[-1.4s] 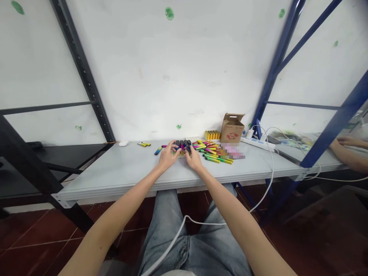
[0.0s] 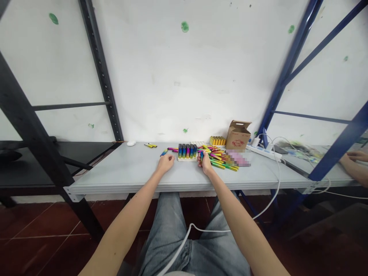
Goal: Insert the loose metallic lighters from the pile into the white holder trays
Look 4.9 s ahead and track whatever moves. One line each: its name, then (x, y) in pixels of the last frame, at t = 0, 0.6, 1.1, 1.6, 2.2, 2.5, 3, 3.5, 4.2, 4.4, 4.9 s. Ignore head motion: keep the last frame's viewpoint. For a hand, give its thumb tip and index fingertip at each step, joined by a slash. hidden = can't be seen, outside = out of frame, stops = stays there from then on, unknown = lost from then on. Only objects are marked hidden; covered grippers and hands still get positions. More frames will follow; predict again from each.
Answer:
blue gradient metallic lighter: (202, 156) (201, 156) (201, 155) (202, 152) (200, 154) (200, 154) (197, 152) stops
left hand: (173, 157)/(175, 161) (173, 157)/(175, 161) (174, 158)/(175, 161) (174, 158)/(176, 163) (175, 158)/(176, 163) (174, 159)/(176, 162) (174, 159)/(176, 162) (181, 165)/(180, 156) (180, 165)/(181, 159) (179, 163)/(179, 156) (176, 154)/(175, 149)
right hand: (204, 149)/(200, 156) (203, 149)/(200, 157) (203, 149)/(198, 154) (199, 152)/(200, 152) (197, 155)/(196, 152) (197, 154)/(196, 155) (197, 153)/(196, 155) (196, 153)/(197, 155) (195, 158)/(198, 147) (196, 159)/(199, 148) (195, 161)/(194, 157)

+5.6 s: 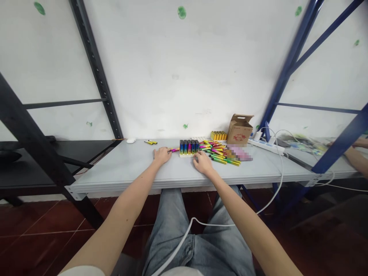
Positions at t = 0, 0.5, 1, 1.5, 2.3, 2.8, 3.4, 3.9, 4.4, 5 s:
pink and gold metallic lighter: (173, 150) (168, 150) (171, 150) (165, 154) (173, 155) (172, 155) (175, 154) (184, 159) (195, 154) (204, 151)
pink and gold metallic lighter: hidden hidden hidden (160, 154) (171, 157) (170, 157) (171, 155) (167, 156) stops
left hand: (170, 152)/(171, 149) (164, 152)/(164, 148) (173, 154)/(172, 149) (170, 158)/(166, 152) (174, 156)/(174, 155) (172, 157)/(173, 157) (177, 156)/(177, 149) (186, 160)/(185, 149) (183, 156)/(182, 155) (185, 162)/(185, 157)
right hand: (195, 160)/(193, 158) (195, 160)/(193, 159) (195, 160)/(193, 160) (194, 160)/(193, 160) (195, 159)/(194, 160) (195, 159)/(194, 160) (193, 159)/(192, 150) (187, 163)/(186, 159) (194, 158)/(194, 153) (201, 151)/(200, 155)

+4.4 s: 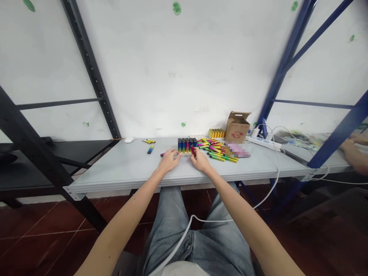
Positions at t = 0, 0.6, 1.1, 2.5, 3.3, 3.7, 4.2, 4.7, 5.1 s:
pink and gold metallic lighter: (193, 152) (201, 148) hidden (196, 150) (196, 151) (195, 151) stops
right hand: (192, 156)/(192, 151) (199, 148)/(198, 153) unknown

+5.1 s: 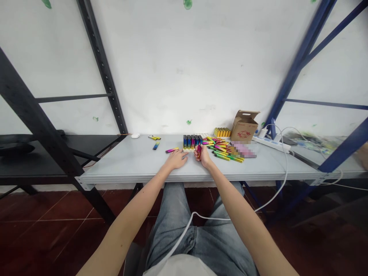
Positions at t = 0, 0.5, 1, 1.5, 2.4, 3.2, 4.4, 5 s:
pink and gold metallic lighter: (199, 151) (198, 151) (198, 147) (188, 146) (184, 144) stops
pink and gold metallic lighter: (171, 150) (171, 150) (171, 150) (172, 151) (172, 150) (172, 149) (207, 144) (208, 147)
left hand: (187, 157)/(188, 153) (186, 156)/(188, 153) (185, 156)/(186, 154) (170, 152)/(169, 149) (170, 153)/(169, 152) (169, 152)/(169, 151) (200, 159)/(199, 151) (200, 157)/(199, 150)
right hand: (200, 144)/(197, 149) (199, 142)/(197, 144) (196, 145)/(194, 147) (187, 146)/(188, 146) (183, 144)/(182, 143) (185, 152)/(184, 153) (204, 143)/(203, 144) (207, 145)/(207, 145)

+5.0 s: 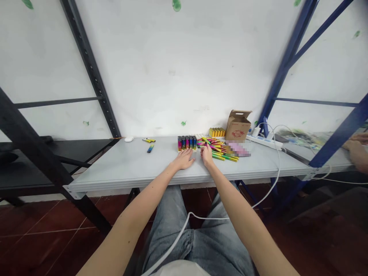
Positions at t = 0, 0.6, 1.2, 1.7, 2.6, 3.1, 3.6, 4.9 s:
left hand: (195, 159)/(194, 151) (171, 150)/(174, 151) (169, 152)/(172, 154) stops

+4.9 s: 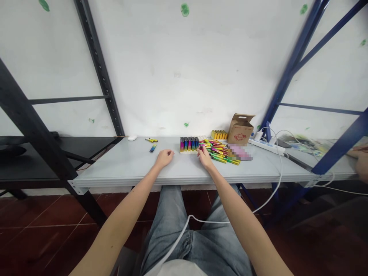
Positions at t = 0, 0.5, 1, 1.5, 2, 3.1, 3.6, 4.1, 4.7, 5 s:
pink and gold metallic lighter: hidden (204, 147) (201, 147) (199, 149) (189, 146) (185, 145) stops
blue and gold metallic lighter: (153, 148) (153, 148) (153, 148) (153, 148) (153, 148) (153, 148) (153, 148) (165, 153) (170, 155) (170, 157)
left hand: (173, 152)/(174, 155) (173, 152)/(174, 155) (173, 152)/(174, 156) (173, 152)/(174, 156) (173, 153)/(175, 156) (173, 153)/(175, 156) (162, 153)/(160, 151) (169, 155)/(167, 148) (172, 158)/(173, 153) (167, 156)/(173, 153)

